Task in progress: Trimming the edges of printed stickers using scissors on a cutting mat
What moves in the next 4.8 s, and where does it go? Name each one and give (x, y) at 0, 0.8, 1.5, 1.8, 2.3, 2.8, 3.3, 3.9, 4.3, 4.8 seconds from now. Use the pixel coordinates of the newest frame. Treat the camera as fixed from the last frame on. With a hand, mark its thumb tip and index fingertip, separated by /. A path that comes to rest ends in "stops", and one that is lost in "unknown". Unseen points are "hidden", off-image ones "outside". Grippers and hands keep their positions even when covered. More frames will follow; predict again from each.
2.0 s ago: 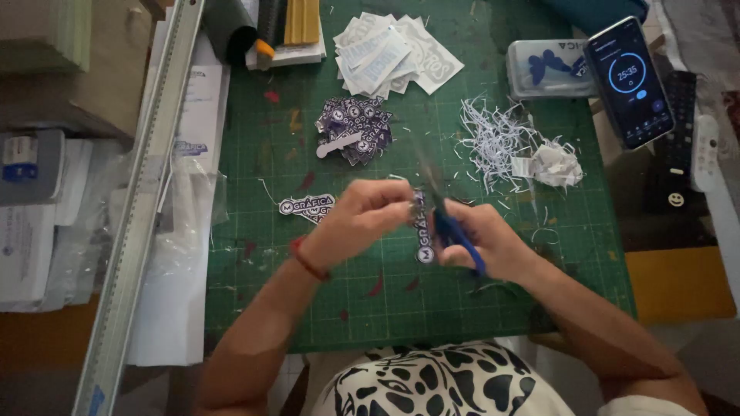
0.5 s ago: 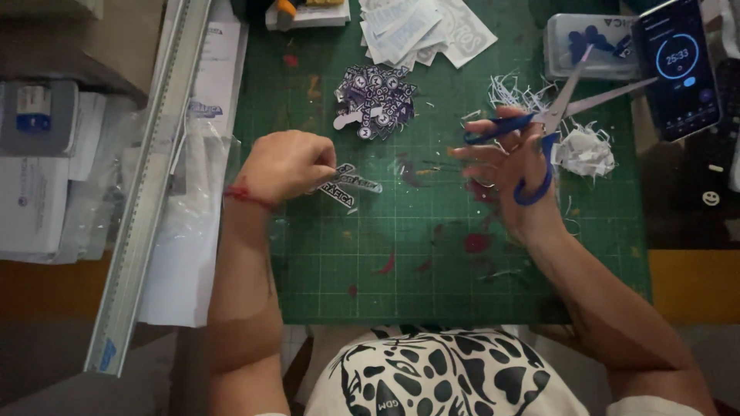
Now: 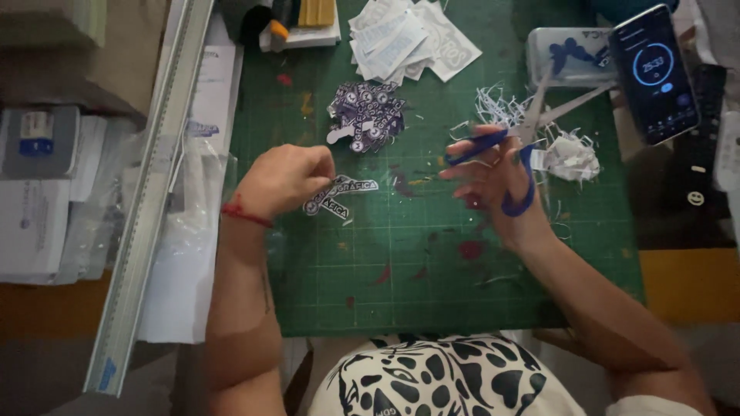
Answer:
blue-handled scissors: (523, 136) (504, 148) (502, 153) (503, 150) (498, 151) (498, 150) (496, 148) (494, 148) (495, 148) (495, 155)
GRÁFICA logo sticker: (351, 185) (412, 168) (426, 195) (427, 195) (426, 200) (428, 201) (429, 203) (429, 205) (428, 205) (424, 197)
left hand: (328, 182)/(326, 176) (407, 165)/(413, 161) (423, 187)/(426, 196) (426, 188)/(435, 195) (420, 192)/(440, 178) (424, 195)/(449, 171) (427, 199)/(454, 174) (431, 199)/(456, 176) (428, 199)/(453, 178) (367, 184)/(364, 186)
right hand: (519, 148)/(482, 132) (463, 178)/(471, 148) (454, 181)/(471, 154) (455, 183)/(470, 154) (460, 187)/(466, 156) (461, 186)/(467, 155) (461, 189)/(465, 156) (464, 191)/(460, 157) (460, 191)/(459, 158) (453, 188)/(461, 158)

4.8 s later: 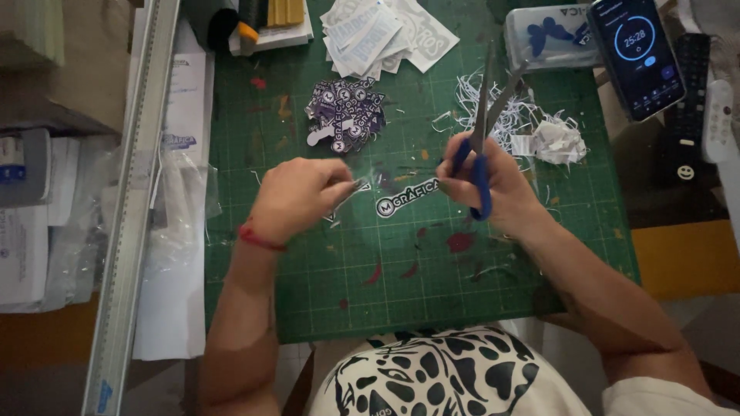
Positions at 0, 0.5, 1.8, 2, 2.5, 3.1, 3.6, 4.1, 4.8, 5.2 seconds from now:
blue-handled scissors: (478, 148) (475, 171) (420, 206) (424, 202) (425, 202) (423, 203) (421, 207) (422, 207) (427, 203) (428, 203)
GRÁFICA logo sticker: (408, 196) (415, 203) (401, 136) (399, 135) (402, 139) (405, 146) (405, 155) stops
left hand: (351, 186)/(348, 188) (403, 205)/(405, 203) (395, 162)/(399, 169) (397, 163)/(399, 175) (397, 166)/(403, 179) (402, 176)/(406, 191) (397, 183)/(394, 202) (395, 186)/(396, 203) (403, 174)/(404, 175) (403, 176)/(411, 178)
right hand: (438, 185)/(443, 153) (439, 189)/(441, 168) (404, 242)/(407, 229) (408, 242)/(402, 223) (409, 241)/(413, 231) (408, 243)/(410, 233) (419, 250)/(416, 238) (419, 250)/(419, 239) (424, 252)/(425, 234) (423, 251)/(415, 225)

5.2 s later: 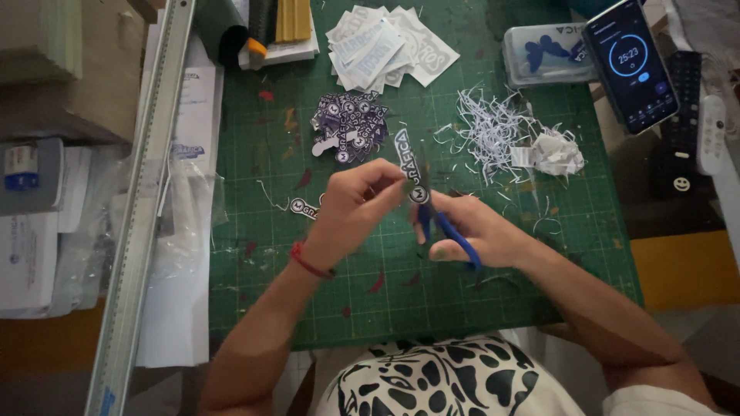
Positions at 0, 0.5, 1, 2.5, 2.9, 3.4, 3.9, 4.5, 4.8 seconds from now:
GRÁFICA logo sticker: (410, 166) (413, 169) (408, 168) (413, 178) (414, 179) (421, 179) (417, 188) stops
left hand: (405, 185)/(413, 186) (414, 188)/(422, 189) (405, 185)/(413, 188) (411, 195)/(416, 202) (410, 197)/(414, 206) (413, 197)/(421, 198) (406, 186)/(413, 187) (409, 186)/(415, 193) (406, 184)/(410, 192)

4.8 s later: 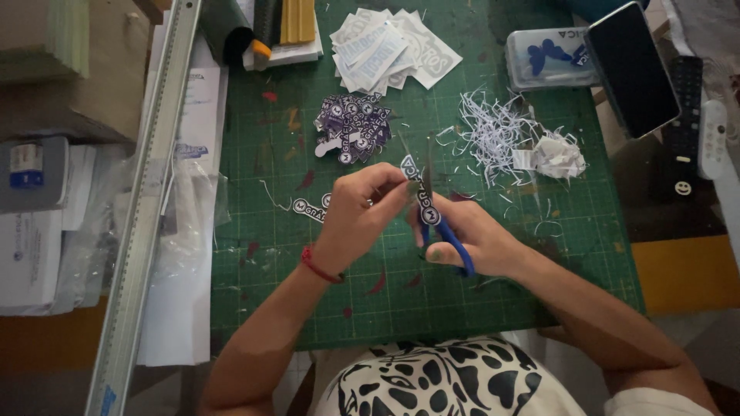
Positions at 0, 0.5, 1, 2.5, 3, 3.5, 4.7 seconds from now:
GRÁFICA logo sticker: (420, 191) (415, 197) (417, 198) (408, 198) (409, 198) (410, 197) (431, 200)
left hand: (409, 185)/(413, 193) (407, 192)/(410, 200) (408, 192)/(412, 202) (406, 184)/(409, 194) (406, 183)/(411, 191) (406, 183)/(412, 189) (415, 198)/(424, 212)

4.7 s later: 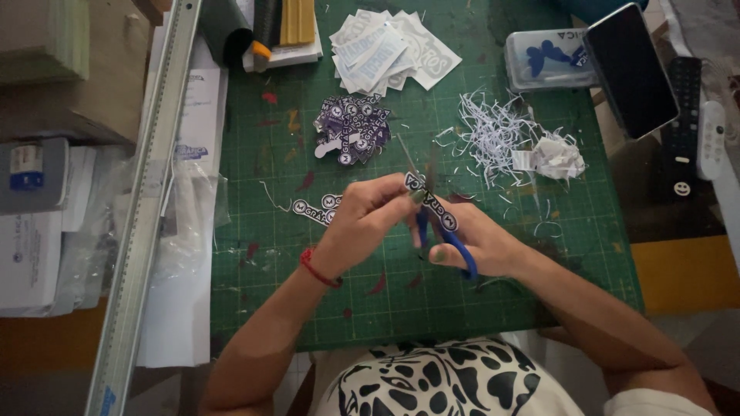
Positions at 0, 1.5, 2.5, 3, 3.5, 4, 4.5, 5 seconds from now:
blue-handled scissors: (431, 213) (452, 197) (428, 209) stops
GRÁFICA logo sticker: (430, 201) (413, 213) (411, 211) (410, 209) (410, 210) (407, 205) (398, 186) (389, 195)
left hand: (414, 200)/(423, 213) (410, 186)/(419, 192) (408, 185)/(415, 192) (403, 185)/(410, 194) (405, 185)/(411, 194) (400, 186)/(409, 189) (394, 175)/(402, 166) (396, 179)/(401, 188)
right hand: (425, 254)/(412, 235) (429, 219)/(429, 195) (419, 243)/(418, 236) (421, 245)/(420, 236) (421, 243)/(419, 235) (422, 241)/(425, 234) (421, 239)/(424, 228) (419, 243)/(426, 236)

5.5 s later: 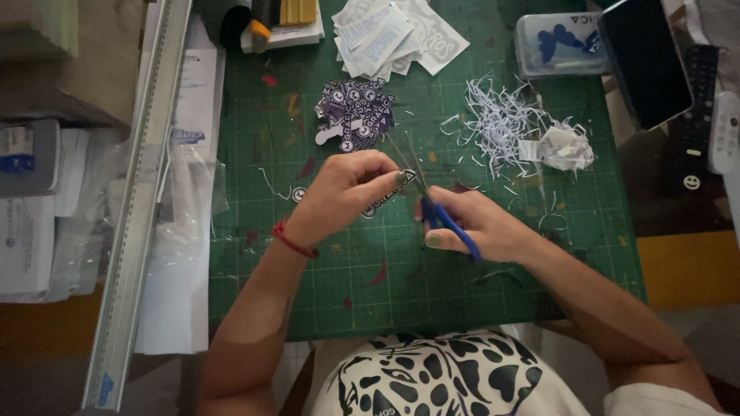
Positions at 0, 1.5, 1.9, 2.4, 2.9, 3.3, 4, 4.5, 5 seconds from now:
GRÁFICA logo sticker: (390, 193) (384, 167) (390, 171) (389, 171) (392, 161) (393, 160) (399, 134) (402, 141) (417, 127)
left hand: (400, 178)/(402, 186) (399, 159)/(407, 176) (405, 161)/(411, 180) (404, 163)/(413, 181) (405, 165)/(412, 172) (406, 166)/(404, 181) (398, 158)/(404, 163) (401, 162)/(407, 169) (404, 165)/(409, 167)

